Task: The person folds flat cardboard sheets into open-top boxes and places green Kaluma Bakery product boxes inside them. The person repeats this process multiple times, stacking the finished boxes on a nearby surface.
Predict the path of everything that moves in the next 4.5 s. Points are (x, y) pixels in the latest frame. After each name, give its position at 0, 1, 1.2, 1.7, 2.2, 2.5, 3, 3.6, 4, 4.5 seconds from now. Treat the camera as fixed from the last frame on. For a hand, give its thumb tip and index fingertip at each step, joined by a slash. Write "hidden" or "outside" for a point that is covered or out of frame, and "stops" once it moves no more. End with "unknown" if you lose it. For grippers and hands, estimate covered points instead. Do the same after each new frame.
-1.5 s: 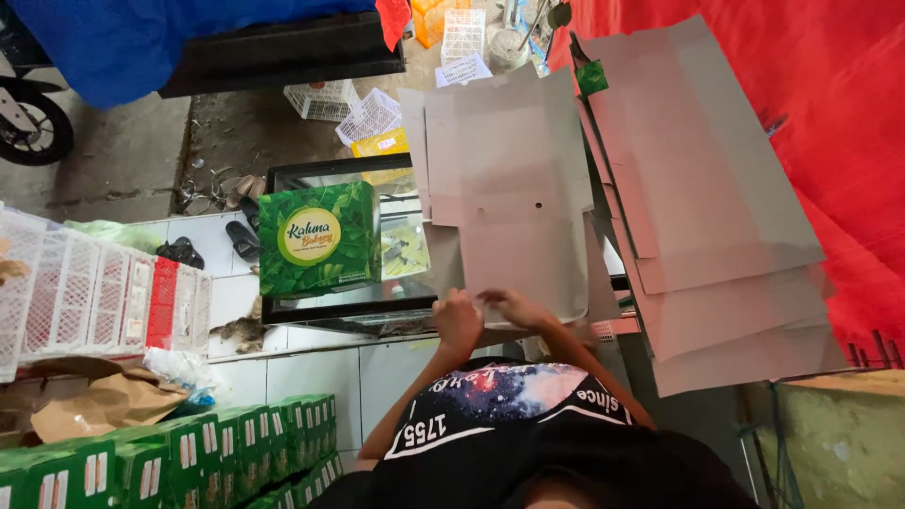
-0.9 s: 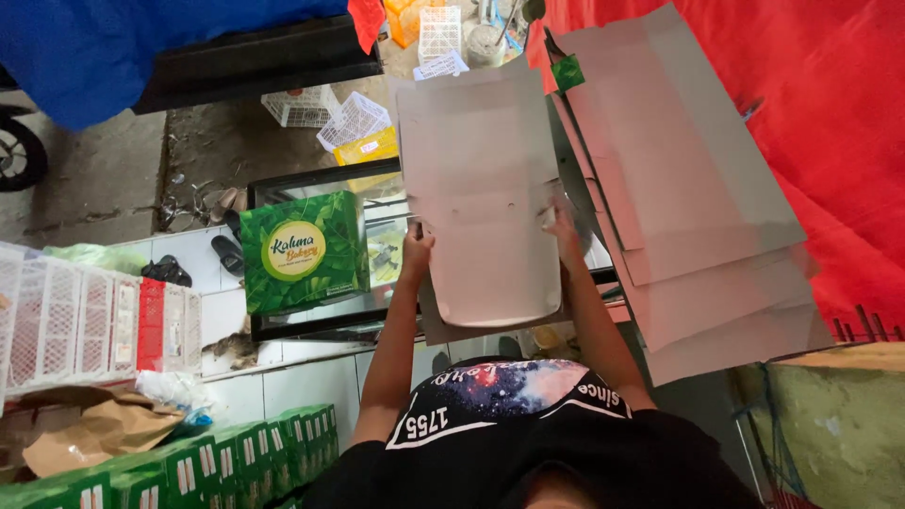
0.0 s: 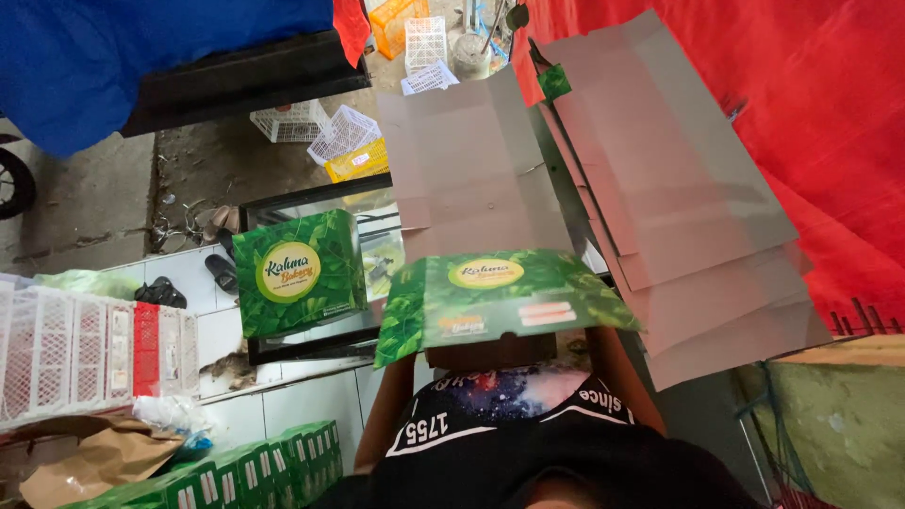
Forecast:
green Kaluna Bakery folding cardboard box: (498, 300) (474, 227) (473, 231) (472, 240) (476, 236) (476, 234) (470, 235) (489, 219) (496, 245) (511, 288)
left hand: (460, 273)/(459, 268) (522, 250)/(519, 245) (522, 255)/(519, 246) (526, 259)/(522, 254) (527, 258)/(527, 253) (519, 258)/(523, 247) (412, 239)/(419, 237) (441, 259)/(432, 250) (430, 260)/(426, 279) (426, 261)/(432, 261)
right hand: (545, 278)/(543, 268) (540, 252)/(528, 248) (536, 267)/(529, 258) (530, 263)/(538, 244) (539, 267)/(547, 258) (529, 261)/(546, 250) (527, 251)/(545, 256) (443, 242)/(443, 243) (446, 255)/(441, 245) (465, 261)/(467, 249)

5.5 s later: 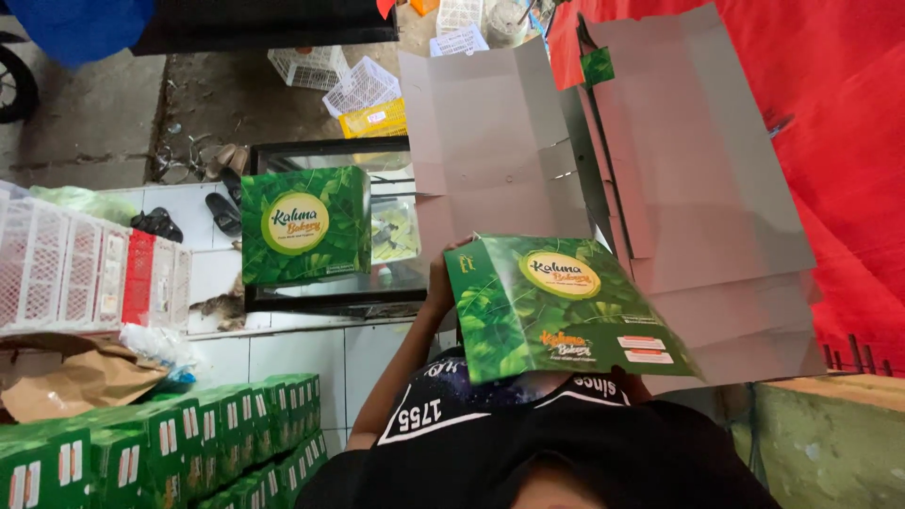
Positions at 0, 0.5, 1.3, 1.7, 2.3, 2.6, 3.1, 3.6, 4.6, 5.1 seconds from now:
green Kaluna Bakery folding cardboard box: (554, 305) (512, 272) (482, 276) (477, 276) (454, 294) (476, 274) (505, 263) (536, 272) (604, 321) (581, 313)
left hand: (474, 266)/(467, 248) (478, 268)/(466, 244) (499, 310)/(515, 299) (516, 316)/(523, 302) (517, 328)/(522, 298) (493, 304)/(481, 285) (466, 277)/(465, 269) (488, 296)/(497, 298) (496, 299)/(504, 301) (508, 323)/(491, 312)
right hand: (559, 252)/(575, 247) (618, 254)/(643, 256) (580, 297)/(574, 288) (547, 311)/(556, 310) (559, 362)/(571, 354) (576, 342)/(602, 308) (535, 290)/(536, 270) (575, 300)/(573, 282) (551, 301)/(558, 280) (518, 276)/(527, 246)

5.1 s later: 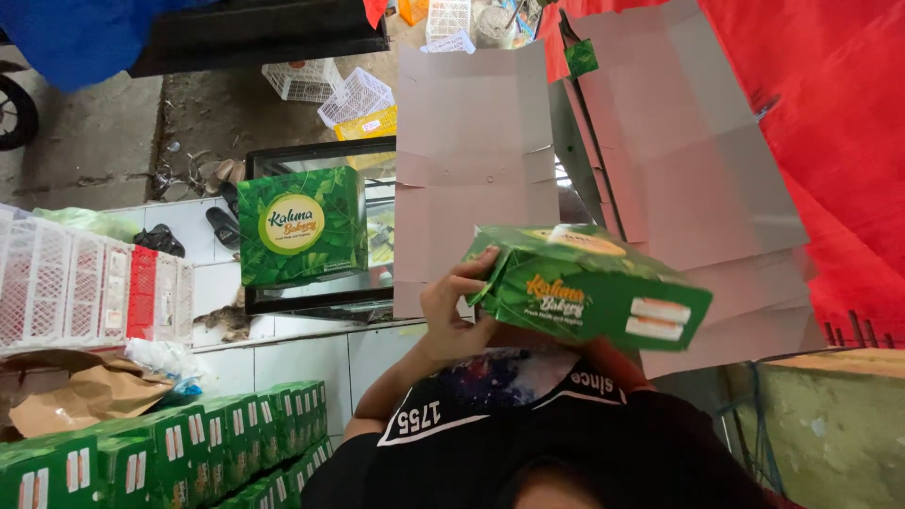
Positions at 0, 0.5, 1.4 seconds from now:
green Kaluna Bakery folding cardboard box: (573, 290) (473, 222) (479, 232)
left hand: (498, 299)/(481, 289) (410, 187)/(394, 191) (398, 219)/(374, 200)
right hand: (509, 256)/(517, 226) (505, 249)/(503, 234) (569, 198)/(548, 204)

